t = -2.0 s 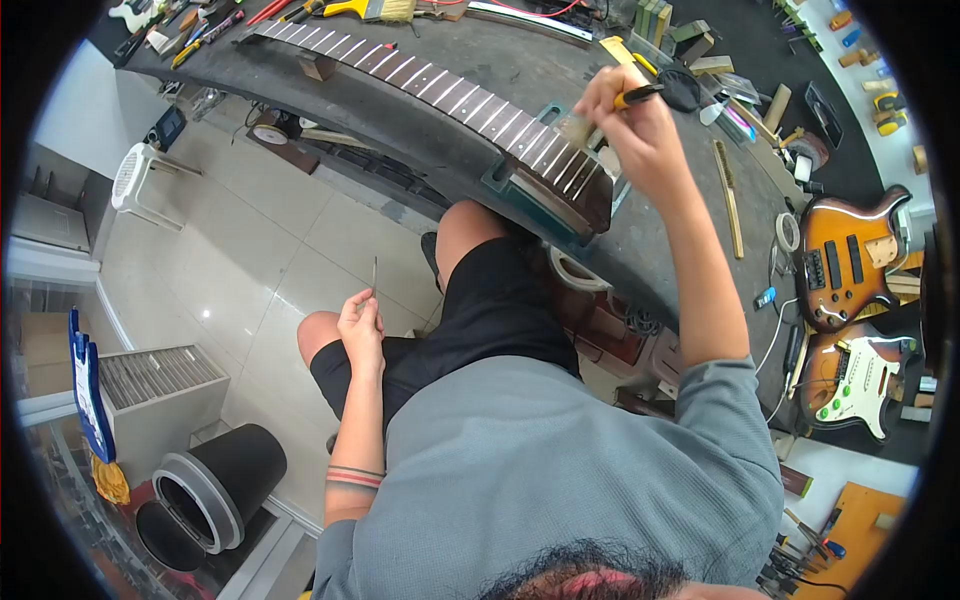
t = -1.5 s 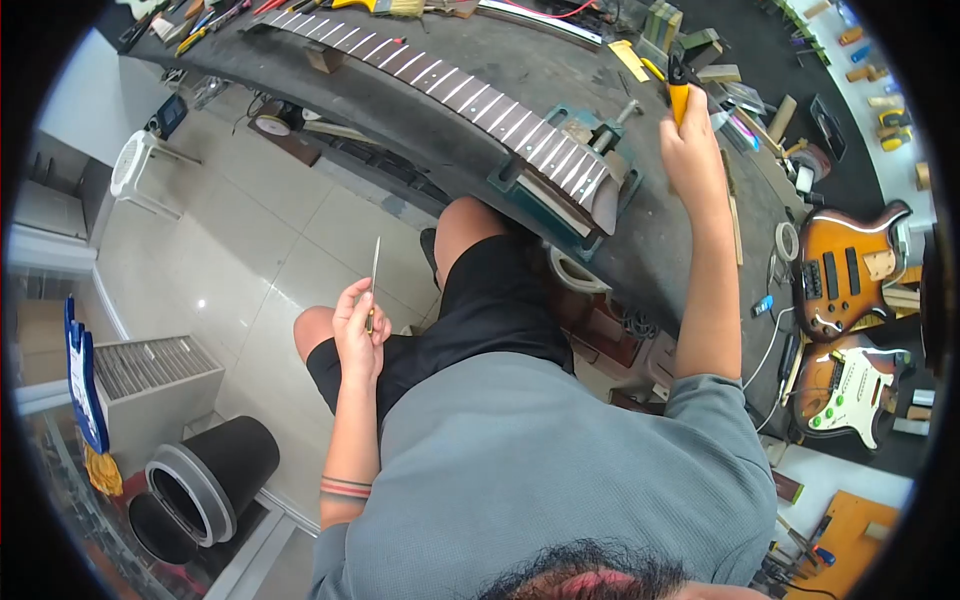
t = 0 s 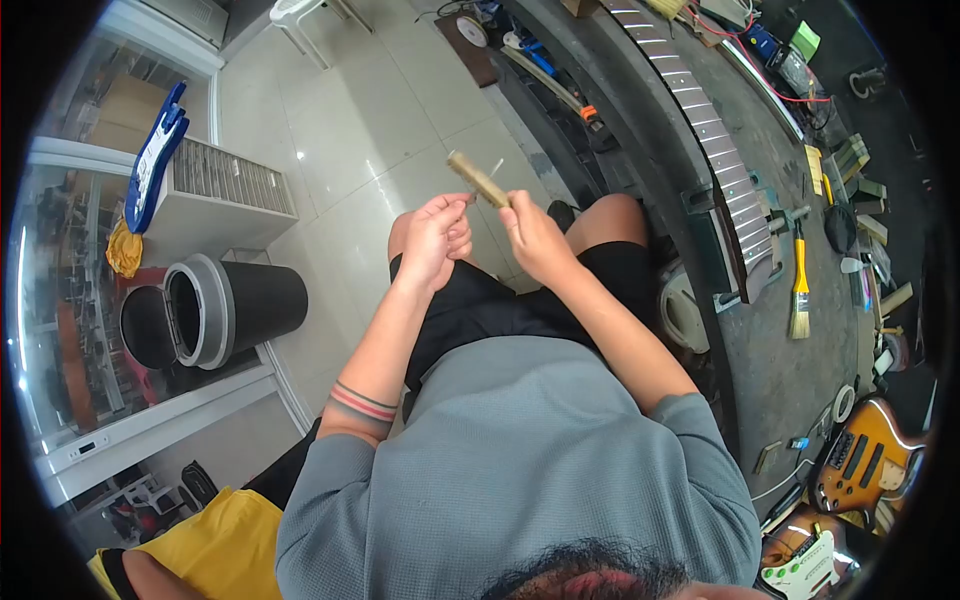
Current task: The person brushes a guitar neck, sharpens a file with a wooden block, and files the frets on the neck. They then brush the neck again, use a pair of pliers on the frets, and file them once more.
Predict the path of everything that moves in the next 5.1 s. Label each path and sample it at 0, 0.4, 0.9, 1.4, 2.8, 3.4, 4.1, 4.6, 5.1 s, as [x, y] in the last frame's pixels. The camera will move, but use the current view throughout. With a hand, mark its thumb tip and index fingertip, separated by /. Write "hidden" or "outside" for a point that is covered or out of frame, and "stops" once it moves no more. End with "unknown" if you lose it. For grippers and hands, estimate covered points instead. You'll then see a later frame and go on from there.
long wooden block brush: [495, 195] [503, 199] [545, 192] [547, 179] [539, 188] stops
thin metal needle file: [473, 193] [473, 194] [464, 184] [498, 189] [484, 199] [474, 192] [487, 197] [478, 180] [486, 182]
left hand: [460, 200]/[471, 199] [460, 197]/[472, 196] [443, 197]/[458, 192] [476, 198]/[491, 194] [465, 208]/[480, 204] [455, 201]/[470, 196] [462, 206]/[479, 198] [461, 195]/[473, 191] [468, 192]/[481, 191]
right hand: [503, 210]/[510, 206] [513, 216]/[518, 214] [549, 208]/[550, 207] [556, 198]/[558, 197] [551, 206]/[555, 193] [557, 201]/[561, 188] [557, 202]/[560, 191] [543, 205]/[551, 191] [546, 205]/[554, 193]

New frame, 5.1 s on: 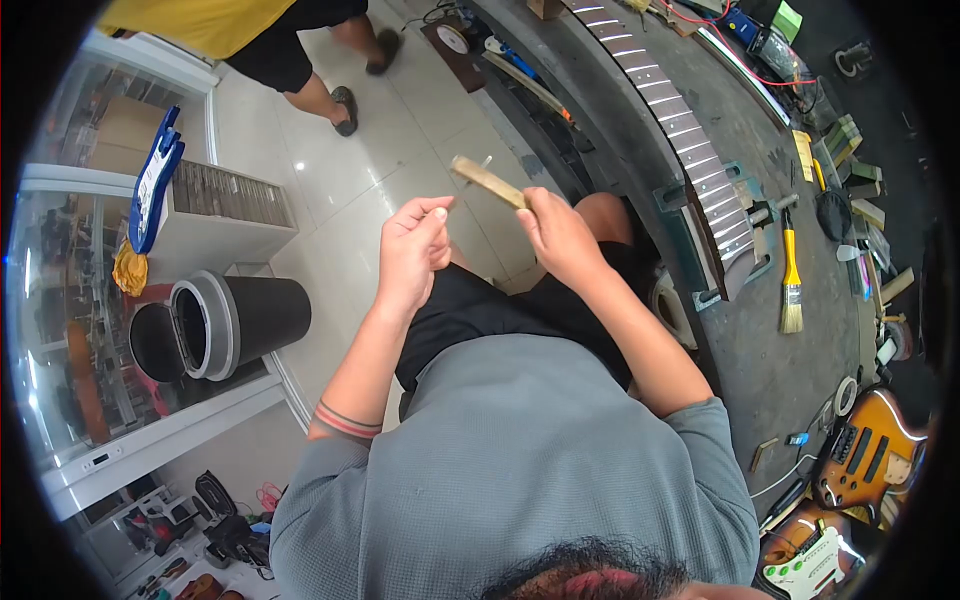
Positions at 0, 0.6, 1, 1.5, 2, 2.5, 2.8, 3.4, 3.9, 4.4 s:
long wooden block brush: [509, 193] [547, 193] [525, 214] [537, 208] [528, 209] [509, 218] [563, 233] [578, 196] [828, 277] [817, 307]
thin metal needle file: [456, 195] [452, 204] [476, 228] [459, 216] [454, 216] [460, 221] [438, 174] [509, 199] [535, 178] [699, 188]
left hand: [439, 206]/[452, 204] [441, 218]/[445, 206] [463, 237]/[463, 226] [452, 230]/[455, 223] [447, 230]/[450, 223] [454, 228]/[454, 223] [427, 185]/[431, 184] [501, 210]/[503, 203] [501, 178]/[530, 180] [679, 187]/[699, 174]
right hand: [518, 213]/[526, 200] [556, 213]/[561, 203] [540, 233]/[548, 223] [548, 226]/[553, 217] [541, 228]/[547, 216] [523, 241]/[533, 230] [577, 262]/[589, 250] [590, 225]/[605, 217] [825, 290]/[831, 292] [740, 274]/[758, 246]

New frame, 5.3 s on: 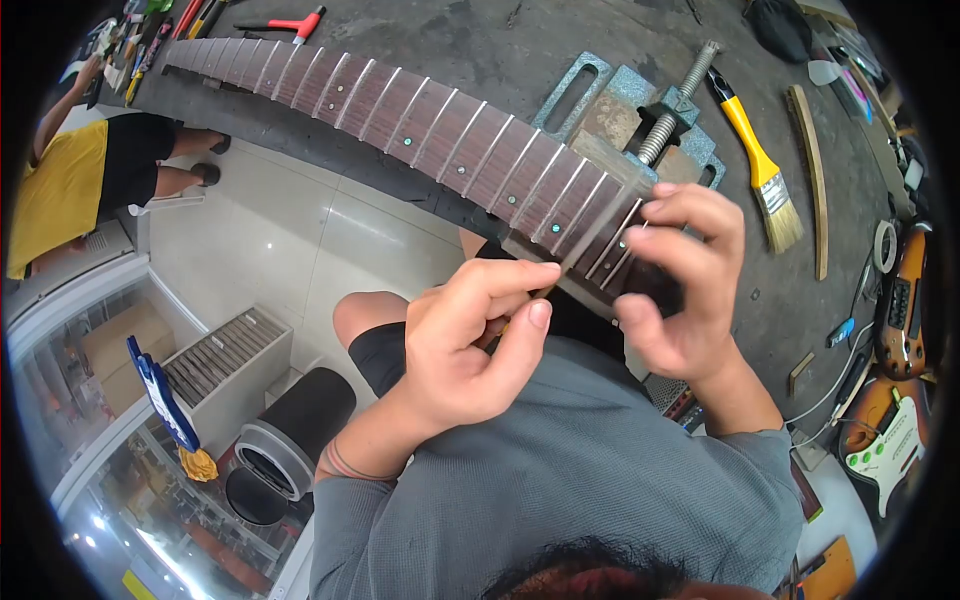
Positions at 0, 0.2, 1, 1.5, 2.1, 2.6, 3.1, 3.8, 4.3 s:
thin metal needle file: [567, 265] [579, 299] [570, 239] [564, 254] [543, 293] [563, 261] [545, 282] [566, 272] [543, 293]
left hand: [536, 302]/[545, 264] [535, 313]/[552, 283] [524, 290]/[563, 247] [516, 300]/[554, 261] [494, 339]/[531, 299] [512, 314]/[551, 268] [502, 321]/[535, 286] [529, 304]/[554, 284] [509, 316]/[536, 303]
right hand: [613, 288]/[625, 231] [648, 252]/[661, 196] [604, 293]/[593, 255] [603, 294]/[586, 251] [614, 292]/[583, 252] [616, 288]/[582, 253] [604, 292]/[589, 250] [643, 271]/[672, 226] [608, 301]/[587, 272]

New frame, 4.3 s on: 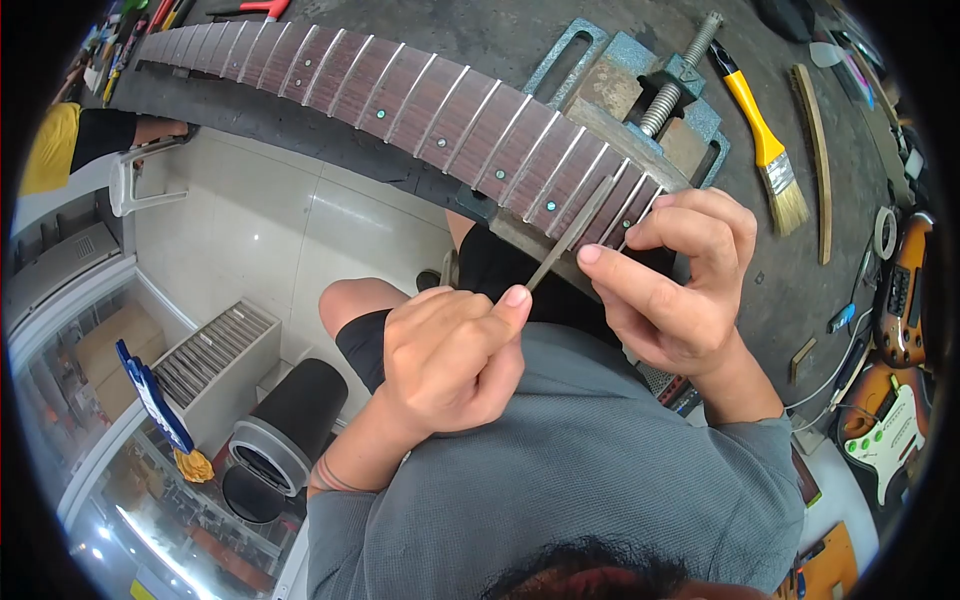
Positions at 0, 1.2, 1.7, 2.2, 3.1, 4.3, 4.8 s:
thin metal needle file: [537, 279] [550, 264] [510, 315] [556, 254] [506, 322] [550, 260] [542, 275]
left hand: [499, 305]/[530, 291] [517, 297]/[539, 292] [481, 333]/[501, 330] [520, 312]/[543, 273] [473, 337]/[501, 326] [515, 314]/[548, 269] [502, 334]/[531, 291]
right hand: [609, 286]/[587, 255] [598, 266]/[588, 253] [599, 264]/[590, 252] [601, 266]/[586, 252] [602, 266]/[586, 245] [600, 271]/[601, 241] [601, 275]/[602, 227]

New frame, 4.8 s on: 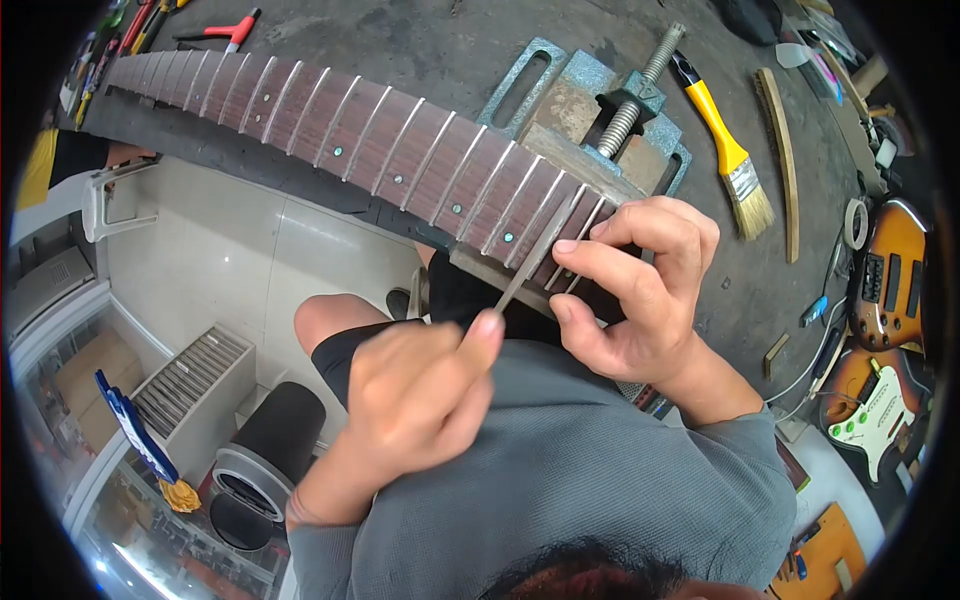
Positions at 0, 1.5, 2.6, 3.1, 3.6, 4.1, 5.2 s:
thin metal needle file: [504, 301] [511, 285] [530, 261] [494, 322] [429, 358] [519, 353] [502, 334]
left hand: [469, 360]/[493, 320] [486, 316]/[509, 308] [490, 305]/[530, 272] [463, 352]/[484, 334] [417, 409]/[391, 383] [503, 379]/[499, 356] [458, 381]/[491, 341]
right hand: [563, 298]/[560, 254] [566, 300]/[562, 254] [569, 310]/[561, 252] [565, 306]/[562, 251] [576, 344]/[555, 316] [576, 296]/[588, 260] [585, 287]/[554, 268]

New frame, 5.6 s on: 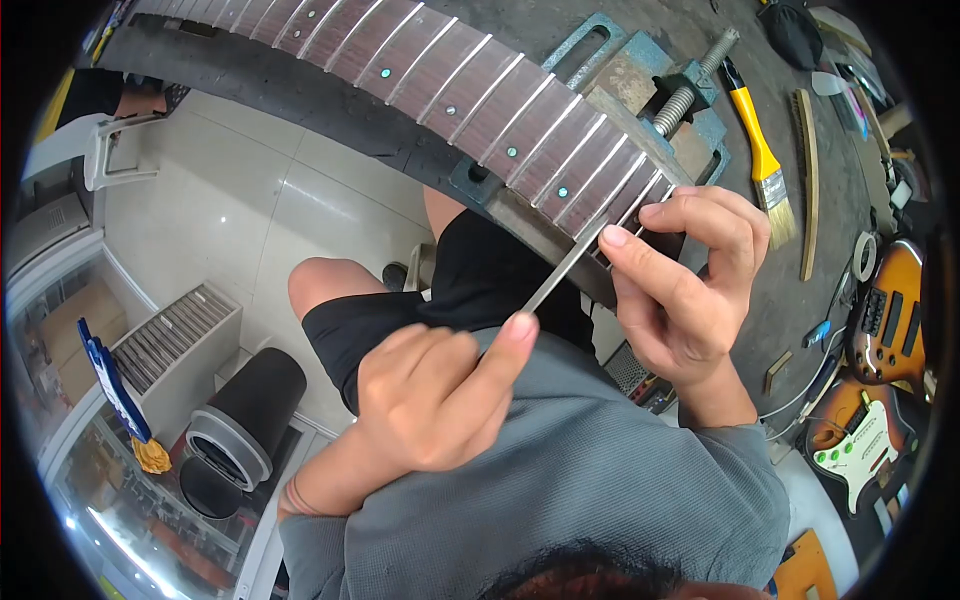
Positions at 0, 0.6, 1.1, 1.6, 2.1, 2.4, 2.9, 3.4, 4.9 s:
thin metal needle file: [533, 303] [514, 327] [580, 247] [512, 328] [575, 254] [587, 239] [530, 309] [598, 232] [564, 275]
left hand: [469, 360]/[518, 315] [464, 374]/[505, 332] [499, 324]/[557, 274] [461, 373]/[507, 335] [503, 323]/[560, 271] [513, 312]/[576, 257] [474, 358]/[530, 309] [518, 307]/[585, 253] [513, 348]/[571, 273]
right hand: [622, 265]/[604, 233] [622, 265]/[603, 233] [622, 265]/[603, 237] [622, 265]/[604, 233] [621, 265]/[602, 232] [621, 266]/[604, 235] [619, 266]/[610, 230] [627, 264]/[616, 225] [649, 257]/[642, 197]

